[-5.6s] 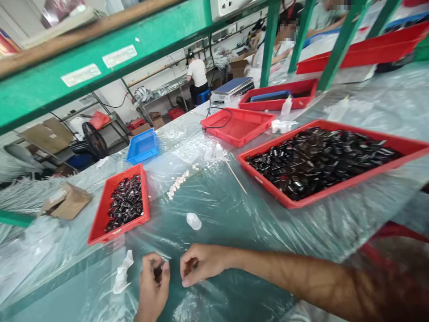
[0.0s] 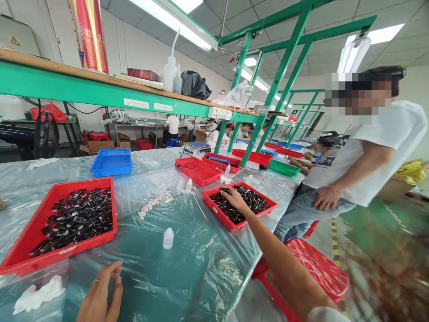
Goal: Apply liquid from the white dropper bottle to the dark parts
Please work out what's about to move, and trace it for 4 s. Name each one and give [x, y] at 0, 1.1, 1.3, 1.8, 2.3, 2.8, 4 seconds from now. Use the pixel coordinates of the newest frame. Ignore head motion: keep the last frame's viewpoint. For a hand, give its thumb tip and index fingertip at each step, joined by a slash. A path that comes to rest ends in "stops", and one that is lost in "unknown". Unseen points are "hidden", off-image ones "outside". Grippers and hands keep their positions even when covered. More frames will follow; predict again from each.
handful of dark plastic parts: hidden [193, 245] [193, 245] [201, 251] [179, 276] [166, 295] [155, 295]
left hand: [117, 277]/[121, 265] [121, 278]/[129, 266] [122, 275]/[125, 264] [126, 275]/[129, 264] [128, 278]/[133, 267] [135, 279]/[140, 270] [134, 275]/[139, 266]

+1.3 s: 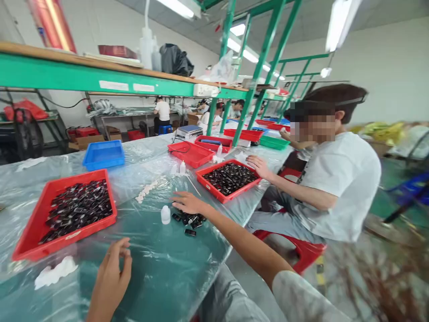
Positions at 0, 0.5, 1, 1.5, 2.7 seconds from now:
handful of dark plastic parts: [190, 219] [198, 223] [179, 244] [169, 258] [159, 261]
left hand: [128, 249]/[130, 240] [132, 249]/[134, 240] [134, 250]/[137, 242] [140, 250]/[144, 243] [139, 247]/[143, 241]
right hand: [174, 207]/[175, 201] [195, 214]/[191, 206] [171, 259]/[170, 236] [177, 228]/[177, 212] [158, 267]/[154, 248]

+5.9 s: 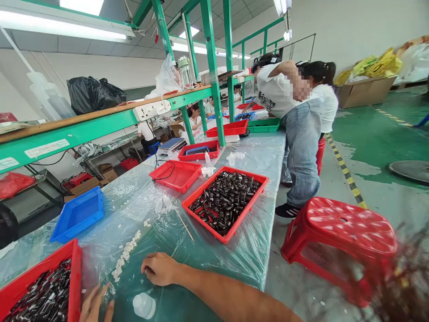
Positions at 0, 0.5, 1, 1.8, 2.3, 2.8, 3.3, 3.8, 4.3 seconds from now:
white dropper bottle: [144, 305] [144, 305] [144, 305] [144, 305] [147, 317] outside outside outside outside
right hand: [137, 273]/[144, 271] [142, 264]/[151, 271] [139, 283]/[142, 273] [144, 282]/[149, 279] [151, 312]/[151, 304] outside/[137, 316] outside outside outside

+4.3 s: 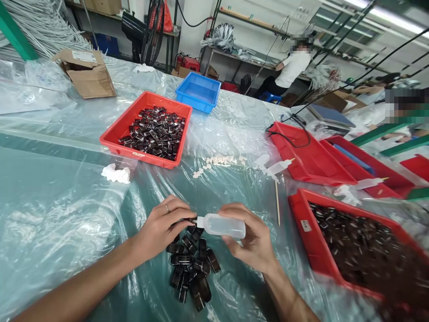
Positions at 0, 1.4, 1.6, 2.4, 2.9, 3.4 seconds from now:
white dropper bottle: [223, 225] [227, 218] [223, 220] [221, 225] [224, 193] [213, 199]
small dark plastic part: [188, 220] [184, 211] [184, 214] [183, 215] [182, 212] [181, 207]
left hand: [193, 220]/[198, 217] [189, 212]/[188, 213] [188, 215]/[186, 217] [183, 215]/[188, 220] [183, 211]/[182, 213] [184, 210]/[183, 210]
right hand: [219, 232]/[216, 217] [220, 226]/[221, 211] [217, 228]/[217, 213] [216, 233]/[215, 213] [217, 200]/[217, 186] [218, 166]/[218, 163]

